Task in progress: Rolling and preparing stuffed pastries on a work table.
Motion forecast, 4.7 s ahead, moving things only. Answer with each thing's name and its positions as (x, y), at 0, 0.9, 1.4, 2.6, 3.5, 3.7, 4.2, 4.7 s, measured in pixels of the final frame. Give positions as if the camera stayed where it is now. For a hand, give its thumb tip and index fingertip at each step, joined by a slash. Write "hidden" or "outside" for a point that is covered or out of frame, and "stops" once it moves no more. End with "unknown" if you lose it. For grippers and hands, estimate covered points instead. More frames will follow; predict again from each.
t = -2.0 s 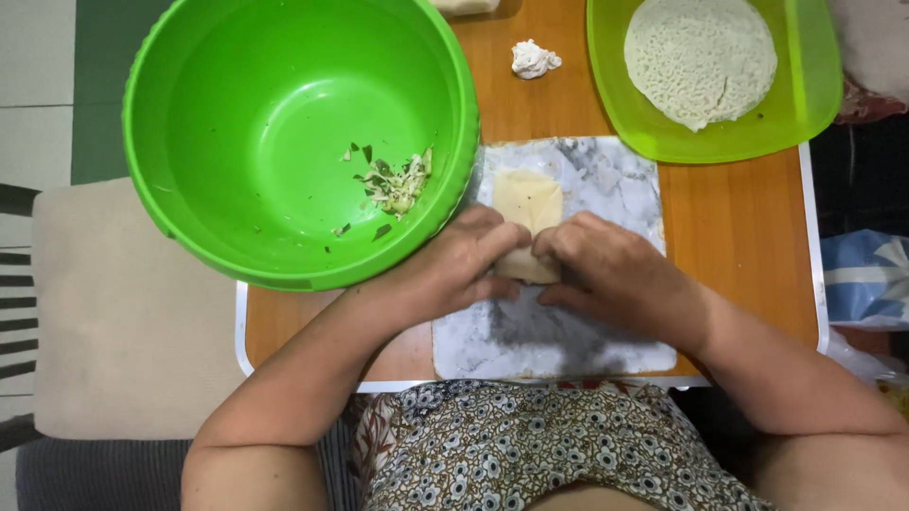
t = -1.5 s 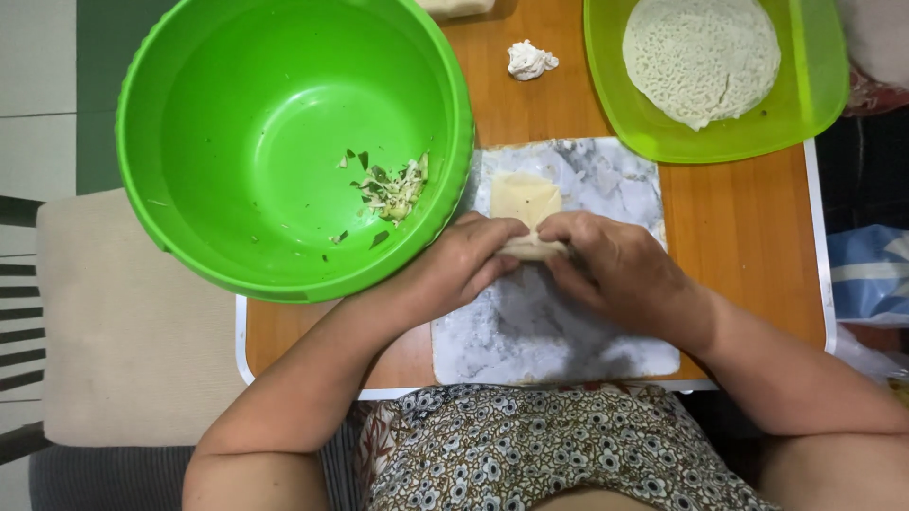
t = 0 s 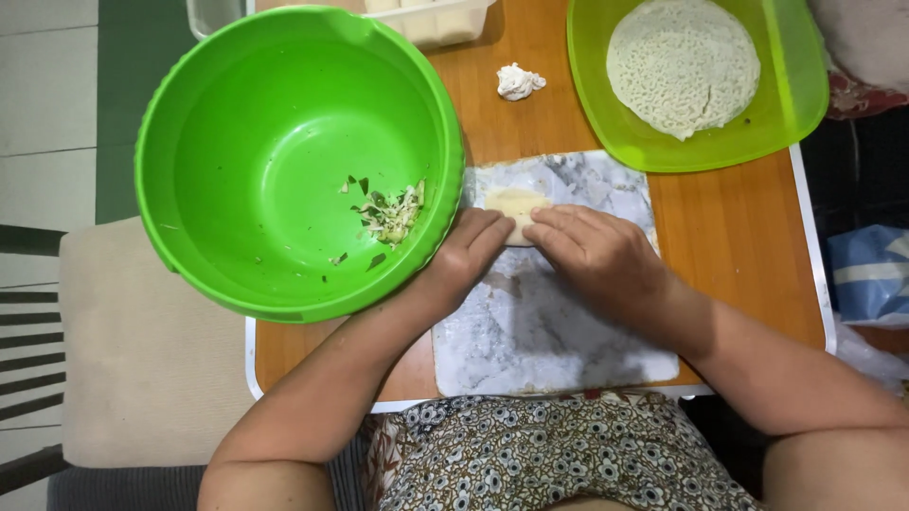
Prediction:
rolled stuffed pastry: (517, 219) (525, 241) (532, 230) (521, 231) (520, 221) (519, 221) (522, 219) (513, 220)
left hand: (493, 248)/(507, 221) (507, 239)/(509, 227) (515, 250)/(520, 226) (509, 260)/(509, 216) (507, 248)/(503, 187) (509, 242)/(507, 208) (507, 244)/(497, 226) (508, 235)/(500, 214)
right hand: (552, 248)/(536, 227) (547, 255)/(546, 229) (543, 247)/(543, 217) (520, 268)/(516, 194) (532, 256)/(524, 186) (530, 263)/(525, 184) (528, 258)/(535, 179) (521, 253)/(514, 200)

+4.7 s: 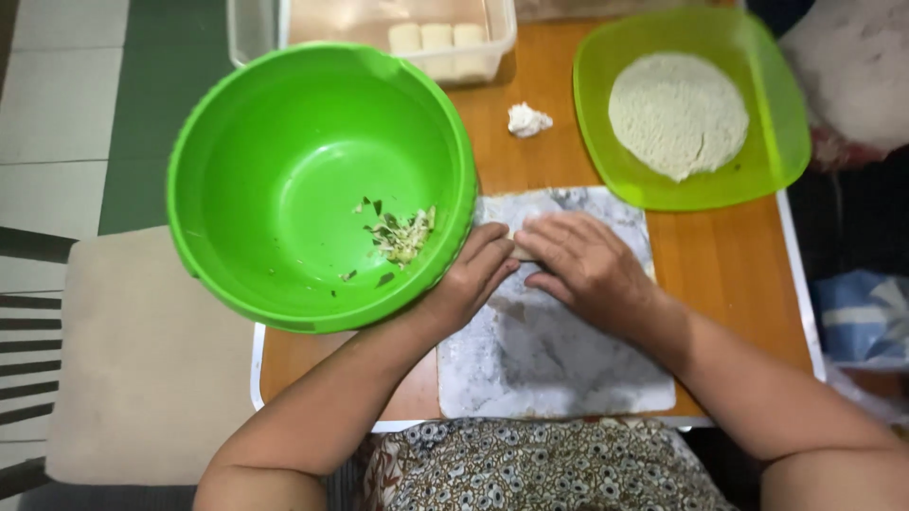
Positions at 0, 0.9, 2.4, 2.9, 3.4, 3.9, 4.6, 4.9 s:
rolled stuffed pastry: (523, 248) outside outside (377, 23) stops
left hand: (517, 263)/(510, 243) (513, 274)/(460, 212) (465, 246)/(413, 192) (487, 243)/(468, 204) (509, 243)/(515, 184) (618, 173)/(641, 135) (606, 90)/(583, 76) (616, 91)/(598, 78)
right hand: (529, 280)/(524, 229) outside (376, 18)/outside outside outside (670, 64)/(676, 64) stops

